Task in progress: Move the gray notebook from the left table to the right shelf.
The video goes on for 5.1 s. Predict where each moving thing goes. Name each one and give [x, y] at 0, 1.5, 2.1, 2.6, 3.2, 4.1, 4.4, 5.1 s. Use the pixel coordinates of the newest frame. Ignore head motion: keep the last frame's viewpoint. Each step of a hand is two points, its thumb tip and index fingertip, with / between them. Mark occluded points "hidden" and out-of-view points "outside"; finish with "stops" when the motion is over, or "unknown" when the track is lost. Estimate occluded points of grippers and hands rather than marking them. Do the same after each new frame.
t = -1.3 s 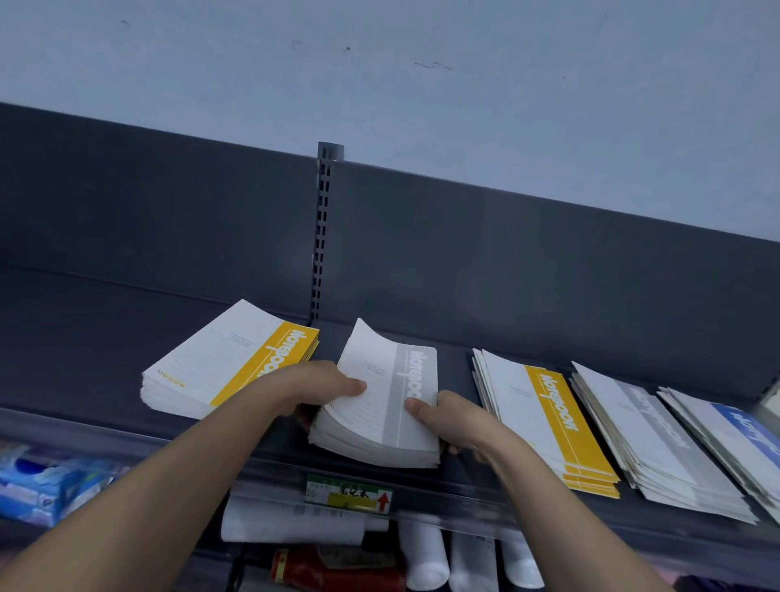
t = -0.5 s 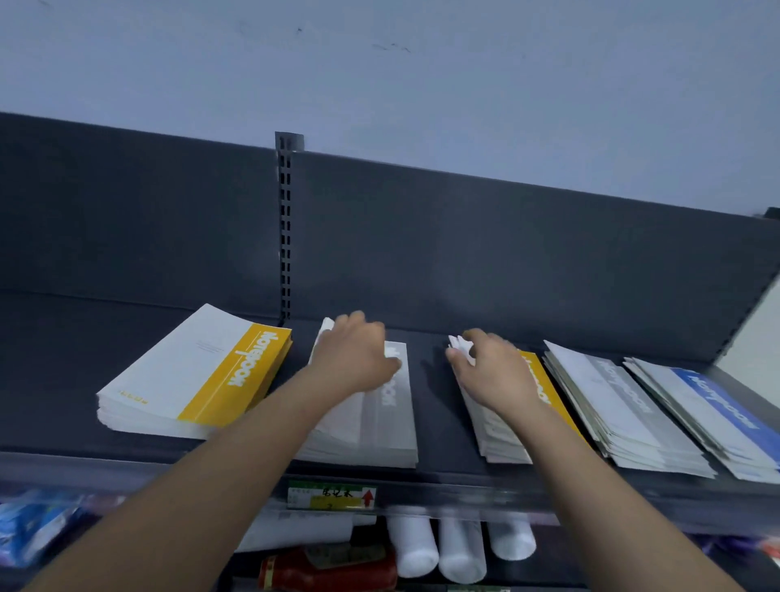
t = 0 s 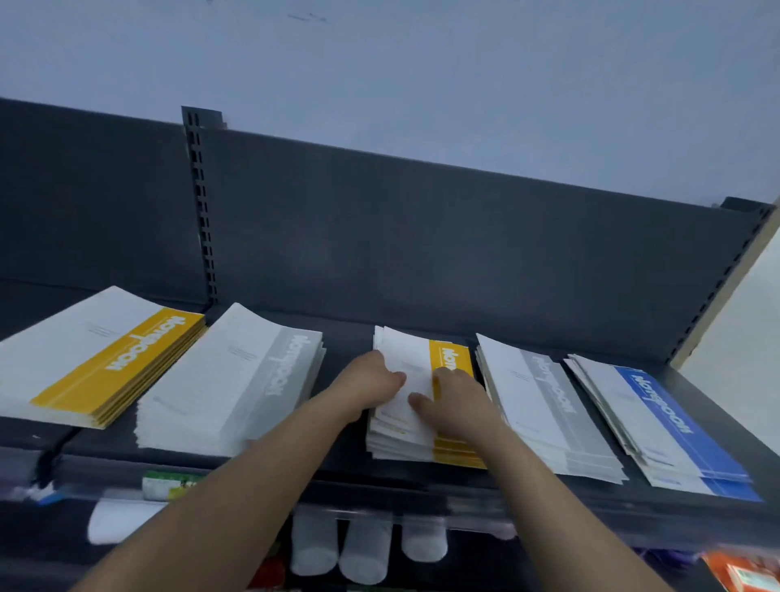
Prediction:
stack of yellow-striped notebooks: [420, 391] [433, 363] [426, 366] [425, 376] [421, 363] [426, 356] [428, 353] [404, 380]
left hand: [405, 373]/[393, 370] [419, 282]/[369, 233] [389, 266]/[397, 261] [419, 294]/[410, 245] [414, 306]/[354, 227] [398, 307]/[373, 252] [383, 367]/[385, 340] [364, 367]/[346, 381]
right hand: [409, 392]/[433, 380] [501, 269]/[473, 275] [459, 273]/[454, 264] [439, 281]/[429, 271] [442, 289]/[425, 264] [471, 311]/[466, 300] [462, 363]/[453, 359] [435, 369]/[447, 398]

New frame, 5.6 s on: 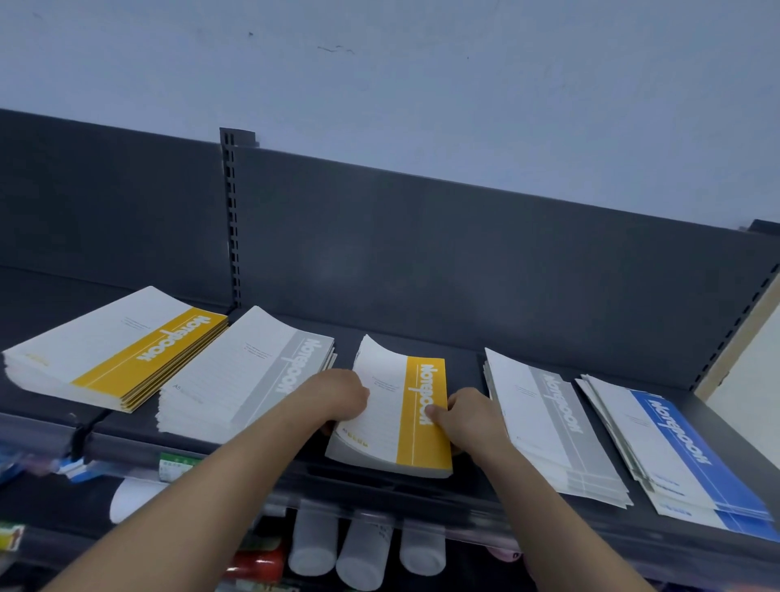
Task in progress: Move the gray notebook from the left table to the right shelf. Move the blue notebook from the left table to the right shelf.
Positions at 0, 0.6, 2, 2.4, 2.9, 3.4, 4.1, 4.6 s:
stack of gray-striped notebooks: [551, 424] [540, 430] [621, 394] [644, 405] [622, 400] [618, 396] [614, 397] [597, 391]
left hand: [363, 380]/[347, 393] [437, 373]/[424, 360] [594, 387]/[536, 335] [602, 364]/[560, 313] [607, 356]/[552, 282] [603, 345]/[538, 276] [601, 375]/[551, 324] [568, 406]/[528, 354]
right hand: [427, 401]/[441, 414] [499, 367]/[515, 353] [594, 383]/[612, 358] [605, 324]/[621, 265] [632, 293]/[613, 284] [649, 315]/[625, 298] [638, 322]/[644, 310] [612, 393]/[607, 389]

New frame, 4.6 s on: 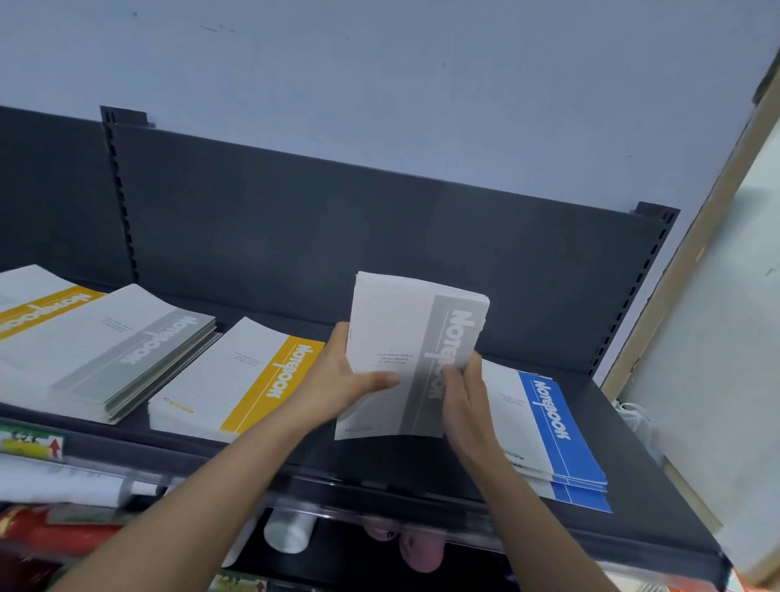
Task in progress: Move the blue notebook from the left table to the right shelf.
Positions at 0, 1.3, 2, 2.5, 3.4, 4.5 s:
stack of gray-striped notebooks: [409, 358] [388, 411] [382, 406] stops
stack of blue-striped notebooks: [539, 427] [539, 427] [519, 429] [521, 427] [544, 381] [541, 380]
left hand: [400, 377]/[374, 327] [369, 395]/[343, 398] [454, 389]/[436, 377] [504, 402]/[492, 401] [546, 374]/[514, 333] [530, 374]/[517, 347]
right hand: [448, 365]/[442, 361] [420, 397]/[435, 396] [504, 383]/[519, 373] [540, 435]/[557, 411] [577, 379]/[598, 352] [598, 383]/[595, 370]

